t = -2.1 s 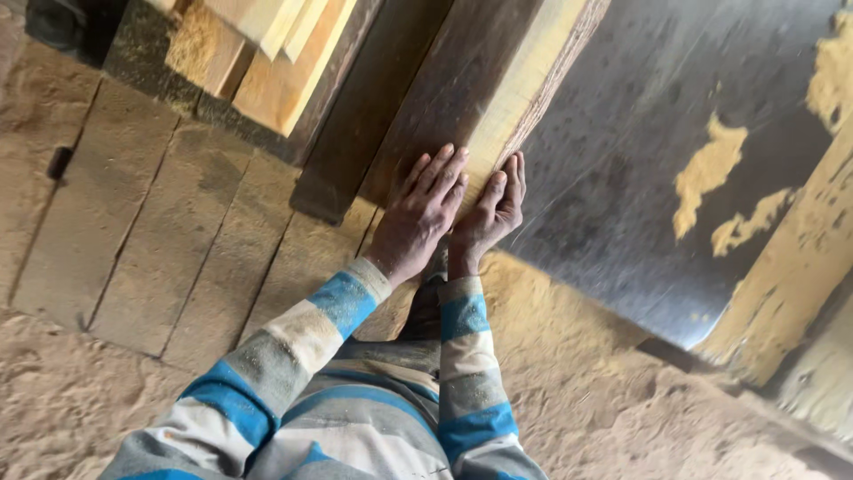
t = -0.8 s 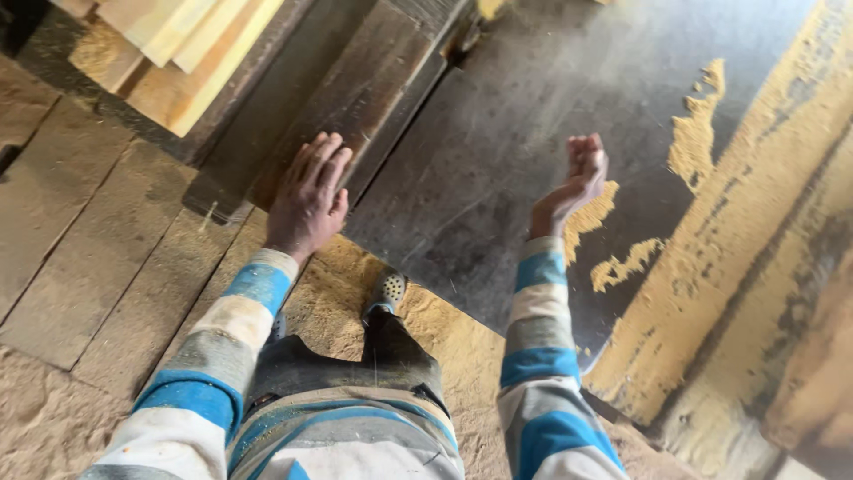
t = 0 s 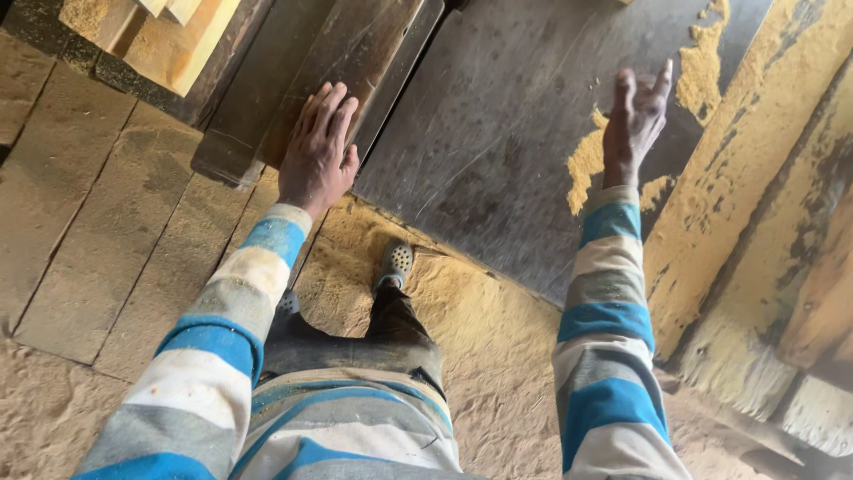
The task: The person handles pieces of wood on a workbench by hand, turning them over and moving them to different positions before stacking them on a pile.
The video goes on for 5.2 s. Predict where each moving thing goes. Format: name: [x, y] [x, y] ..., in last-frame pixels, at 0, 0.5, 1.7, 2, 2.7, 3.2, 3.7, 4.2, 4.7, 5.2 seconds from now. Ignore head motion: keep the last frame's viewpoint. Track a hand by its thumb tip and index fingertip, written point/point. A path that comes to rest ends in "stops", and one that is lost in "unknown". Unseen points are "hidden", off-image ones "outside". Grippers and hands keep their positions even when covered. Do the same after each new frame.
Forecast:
long pale wooden plank with bark edge: outside outside [485, 139] [427, 121] [444, 82] [449, 64] [433, 25] outside outside outside
left hand: [352, 141]/[355, 92] [346, 149]/[352, 104] [374, 295]/[371, 279] [328, 297]/[335, 302] [354, 146]/[355, 146] [385, 217]/[397, 202] [383, 226]/[379, 196] [407, 163]/[398, 141] [409, 106]/[404, 95] [412, 28]/[424, 26]
right hand: [632, 63]/[674, 52] [652, 67]/[664, 49] [429, 188]/[478, 174] [397, 179]/[425, 157] [461, 58]/[481, 44] [395, 172]/[420, 150] [386, 169]/[412, 143] [400, 107]/[425, 83] [404, 70]/[420, 46] [412, 146]/[408, 138]

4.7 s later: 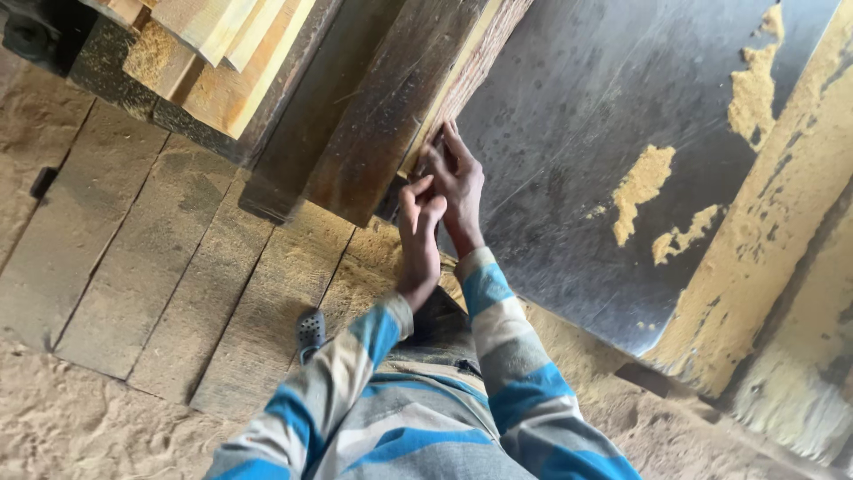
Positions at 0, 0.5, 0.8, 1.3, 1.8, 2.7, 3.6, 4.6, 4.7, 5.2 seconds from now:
long pale wooden plank with bark edge: [469, 69] [456, 63] outside outside hidden hidden hidden hidden hidden hidden
left hand: [437, 202]/[430, 179] [442, 120]/[452, 110] [448, 127]/[464, 124] [84, 151]/[79, 118] [122, 64]/[116, 17] [62, 5]/outside [175, 40]/outside [205, 34]/outside [218, 49]/outside [219, 75]/outside
right hand: [431, 152]/[448, 125] [436, 219]/[432, 208] [428, 231]/[422, 208] [381, 178]/[378, 158] [302, 149]/[311, 123] [309, 154]/[317, 127] [364, 153]/[400, 111] [339, 121]/[380, 82] [343, 119]/[388, 82] [335, 119]/[381, 84]

